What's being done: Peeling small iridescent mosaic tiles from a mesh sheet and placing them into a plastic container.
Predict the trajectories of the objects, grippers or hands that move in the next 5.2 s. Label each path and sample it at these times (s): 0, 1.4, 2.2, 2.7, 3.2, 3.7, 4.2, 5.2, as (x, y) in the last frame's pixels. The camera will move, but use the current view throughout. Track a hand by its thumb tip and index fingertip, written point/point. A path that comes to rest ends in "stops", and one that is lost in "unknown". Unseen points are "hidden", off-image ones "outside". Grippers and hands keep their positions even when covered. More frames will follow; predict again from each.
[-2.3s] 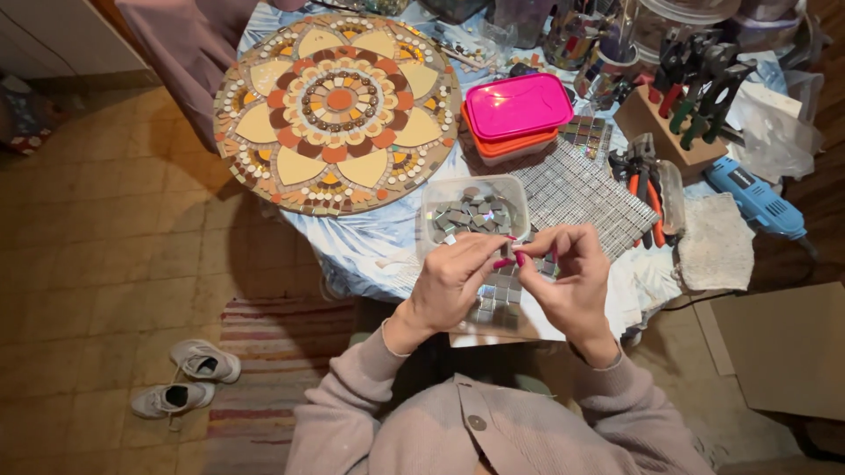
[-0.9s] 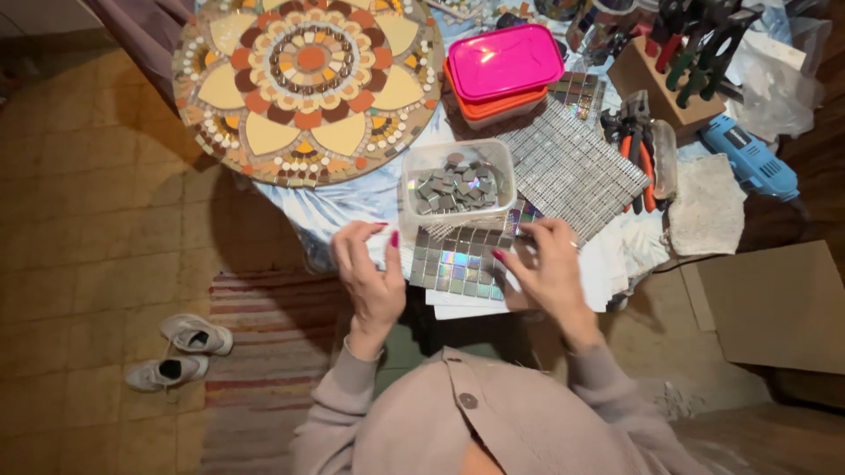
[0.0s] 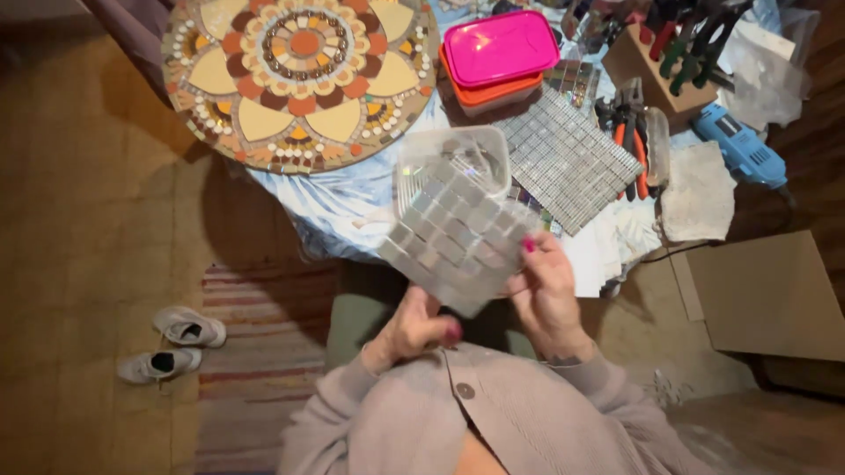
iridescent mosaic tile sheet on mesh: (458, 237) (445, 270) (459, 288) (452, 282) (490, 296) (478, 296) (483, 314) (436, 234)
small iridescent mosaic tile piece: hidden hidden hidden hidden hidden hidden (496, 211) (481, 222)
left hand: (471, 332)/(475, 317) (428, 308)/(417, 279) (440, 281)/(448, 288) (472, 264)/(458, 273) (477, 279)/(464, 288) (474, 280)/(474, 285) (461, 288)/(463, 305) (474, 221)/(477, 238)
right hand: (528, 243)/(532, 239) (484, 282)/(473, 266) (491, 247)/(485, 250) (456, 260)/(483, 240) (482, 239)/(493, 255) (478, 237)/(486, 251) (494, 210)/(512, 208) (489, 220)/(510, 243)

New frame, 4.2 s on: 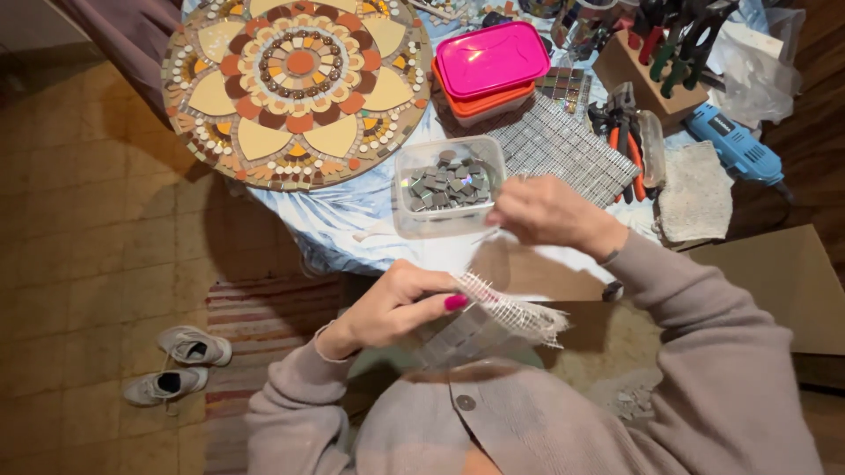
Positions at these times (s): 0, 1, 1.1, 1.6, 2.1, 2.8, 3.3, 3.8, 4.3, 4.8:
iridescent mosaic tile sheet on mesh: (482, 327) (431, 247) stops
small iridescent mosaic tile piece: (491, 218) (476, 230) (481, 237) (470, 226) (479, 229) (476, 226) (479, 238) (481, 244) (484, 238) (448, 221)
left hand: (459, 301)/(461, 317) (469, 230)/(473, 247) (472, 237)/(489, 263) (468, 222)/(465, 255) (475, 225)/(477, 258) (471, 222)/(466, 254) (473, 231)/(479, 265) (477, 247)/(481, 277) (484, 245)/(476, 267) (439, 221)/(460, 229)
right hand: (488, 217)/(507, 214) (483, 229)/(506, 251) (484, 241)/(506, 255) (470, 237)/(476, 232) (484, 230)/(477, 244) (482, 239)/(491, 233) (487, 250)/(498, 255) (486, 242)/(496, 248) (719, 241)/(743, 209) (455, 219)/(455, 214)

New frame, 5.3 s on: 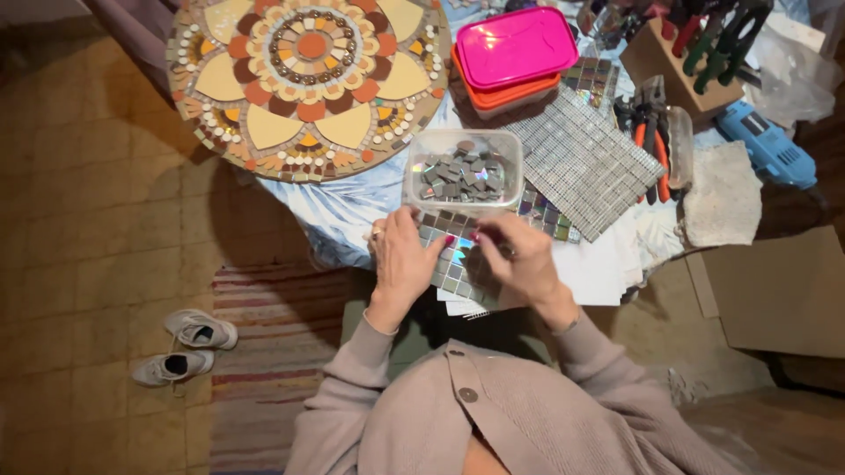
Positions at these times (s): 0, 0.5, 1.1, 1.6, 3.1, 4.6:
iridescent mosaic tile sheet on mesh: (457, 256) (455, 267) (484, 290) (476, 260) (519, 309) (530, 314)
small iridescent mosaic tile piece: hidden hidden hidden hidden (494, 224) (498, 243)
left hand: (448, 242)/(417, 213) (450, 244)/(447, 225) (485, 278)/(490, 259) (474, 267)/(472, 254) (485, 274)/(492, 270) (488, 259)/(499, 267)
right hand: (476, 234)/(477, 223) (461, 236)/(459, 211) (503, 236)/(515, 247) (510, 207)/(518, 227) (500, 211)/(511, 244) (498, 251)/(509, 236)

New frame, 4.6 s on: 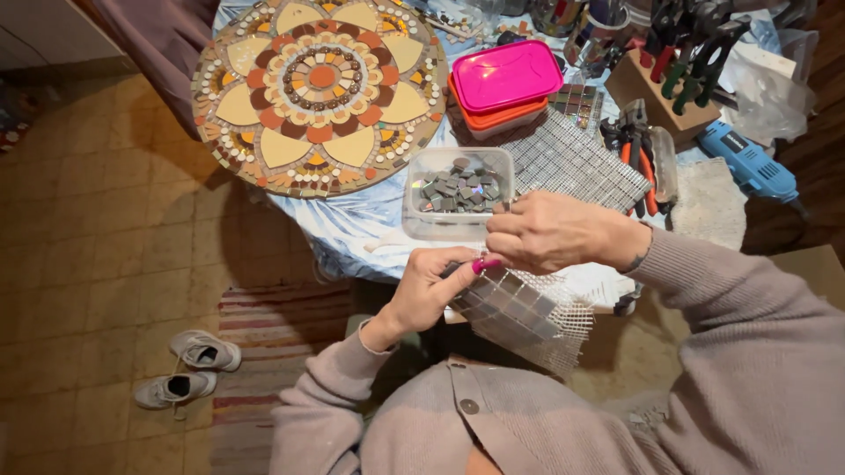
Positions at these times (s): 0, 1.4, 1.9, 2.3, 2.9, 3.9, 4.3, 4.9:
iridescent mosaic tile sheet on mesh: (520, 311) (460, 272) stops
small iridescent mosaic tile piece: (491, 251) (531, 214) (481, 239) (485, 230) (487, 247) (490, 243) (491, 253) (491, 252)
left hand: (482, 263)/(492, 272) (469, 231)/(423, 193) (494, 250)/(476, 257) (488, 238)/(484, 245) (484, 236)/(481, 254) (482, 254)/(487, 250) (481, 247)/(486, 248) (405, 227)/(393, 193)
right hand: (491, 258)/(502, 245) (548, 199)/(540, 233) (487, 240)/(481, 219) (487, 247)/(483, 216) (483, 257)/(488, 241) (492, 247)/(492, 240) (492, 257)/(496, 255) (501, 247)/(494, 249)

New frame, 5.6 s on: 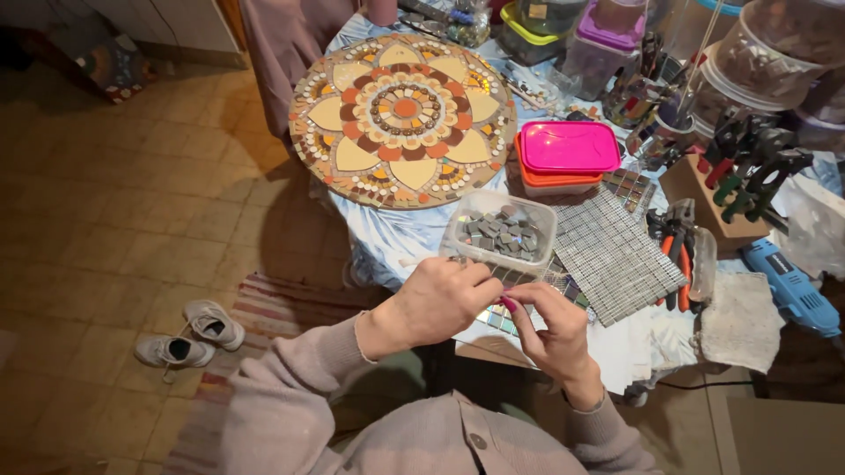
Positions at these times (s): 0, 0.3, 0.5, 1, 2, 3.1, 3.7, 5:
iridescent mosaic tile sheet on mesh: (494, 298) (494, 298) (494, 298) (494, 298) (494, 298) (494, 298) (502, 296) (519, 361)
small iridescent mosaic tile piece: (503, 293) (504, 296) (515, 295) (510, 270) (507, 272) (537, 262) hidden hidden
left hand: (499, 288)/(487, 287) (495, 296)/(487, 297) (467, 276)/(465, 283) (481, 259)/(488, 241) (503, 263)/(498, 265) (479, 262)/(459, 267) (478, 291)/(461, 258) (493, 357)/(522, 336)
right hand: (507, 300)/(504, 295) (508, 302)/(503, 303) (518, 293)/(508, 300) (523, 268)/(511, 274) (510, 278)/(508, 277) (540, 252)/(537, 263) (541, 274)/(572, 265) (584, 298)/(576, 316)

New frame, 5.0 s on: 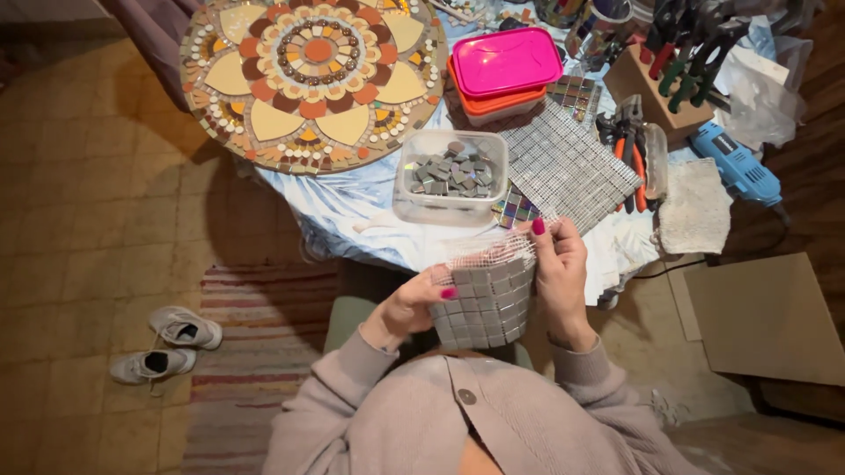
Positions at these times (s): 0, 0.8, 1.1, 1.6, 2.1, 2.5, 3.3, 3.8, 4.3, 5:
iridescent mosaic tile sheet on mesh: (485, 296) (479, 260) (481, 243) (512, 252) (499, 252) (492, 213) (493, 202) (487, 201) (499, 195) (489, 208)
left hand: (458, 298)/(484, 269) (486, 280)/(494, 269) (478, 267)/(483, 265) (487, 253)/(480, 265) (473, 245)/(472, 259) (483, 232)/(486, 244) (490, 248)/(493, 259) (448, 208)/(475, 244) (451, 202)/(480, 224) (439, 202)/(475, 200)
right hand: (537, 217)/(532, 238) (479, 252)/(484, 223) (483, 263)/(486, 237) (488, 227)/(494, 238) (486, 226)/(488, 223) (470, 233)/(511, 225) (483, 234)/(495, 220) (463, 230)/(483, 212) (510, 194)/(492, 225) (466, 204)/(503, 202)

